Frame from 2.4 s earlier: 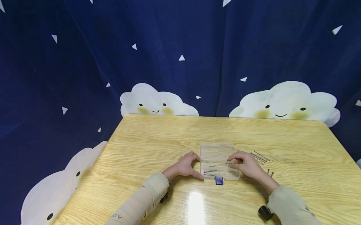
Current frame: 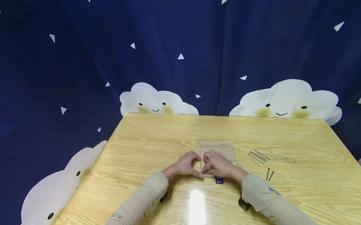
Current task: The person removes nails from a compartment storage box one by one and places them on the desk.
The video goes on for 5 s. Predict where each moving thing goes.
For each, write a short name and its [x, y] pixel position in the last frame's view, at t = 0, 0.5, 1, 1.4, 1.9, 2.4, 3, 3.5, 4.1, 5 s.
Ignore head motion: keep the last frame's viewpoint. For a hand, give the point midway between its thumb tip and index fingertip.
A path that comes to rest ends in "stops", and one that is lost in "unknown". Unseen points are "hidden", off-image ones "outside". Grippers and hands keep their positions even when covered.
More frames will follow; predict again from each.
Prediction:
right hand: [204, 174] [206, 173] [207, 172] [208, 169] [210, 170] [211, 171] [206, 173] [203, 172] [204, 172] [206, 166]

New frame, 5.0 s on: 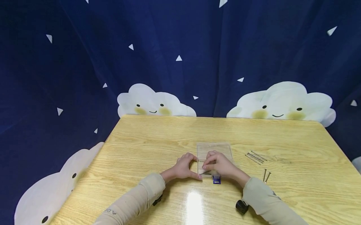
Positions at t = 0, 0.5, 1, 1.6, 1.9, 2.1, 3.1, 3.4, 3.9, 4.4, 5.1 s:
dark metal nail: [204, 168] [210, 163] [217, 161] [229, 162] [238, 162] [244, 162] [265, 169] [270, 172] [273, 175] stops
right hand: [204, 167] [209, 163] [216, 162] [229, 161] [238, 161] [243, 161] [265, 167] [271, 170] [275, 172] [277, 173] [261, 167]

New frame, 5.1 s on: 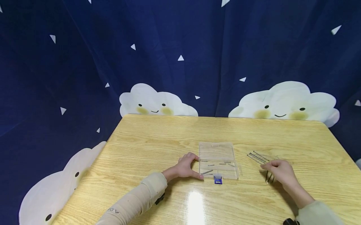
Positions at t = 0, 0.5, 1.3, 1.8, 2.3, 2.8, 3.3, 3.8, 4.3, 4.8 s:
right hand: [263, 167] [246, 162] [220, 162] [213, 167] [207, 172] [205, 174] [205, 174] [204, 175] [206, 174] [205, 172]

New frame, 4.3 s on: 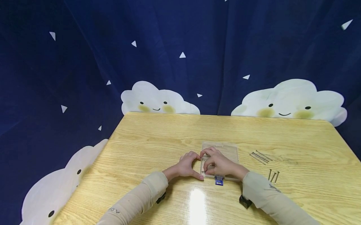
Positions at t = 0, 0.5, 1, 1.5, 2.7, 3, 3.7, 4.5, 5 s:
dark metal nail: [205, 171] [206, 169] [207, 167] [214, 164] [240, 167] [247, 167] [267, 170] [282, 173] [282, 174]
right hand: [207, 173] [207, 171] [208, 168] [214, 166] [240, 168] [247, 168] [268, 170] [282, 173] [283, 173]

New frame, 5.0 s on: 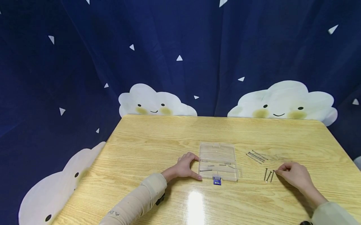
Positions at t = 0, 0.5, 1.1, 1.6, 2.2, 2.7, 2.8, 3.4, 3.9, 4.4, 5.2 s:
right hand: [279, 171] [279, 167] [257, 160] [235, 159] [214, 164] [207, 169] [206, 170] [202, 171] [201, 172] [201, 173] [202, 169]

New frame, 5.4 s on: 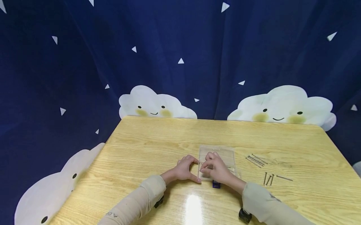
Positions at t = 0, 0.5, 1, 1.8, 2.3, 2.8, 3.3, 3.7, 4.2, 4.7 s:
dark metal nail: [202, 169] [208, 168] [217, 169] [246, 177] [264, 181] [275, 180] hidden hidden hidden [282, 182]
right hand: [202, 171] [207, 169] [217, 169] [246, 177] [264, 181] [274, 180] [276, 176] [257, 164] [239, 164] [231, 167]

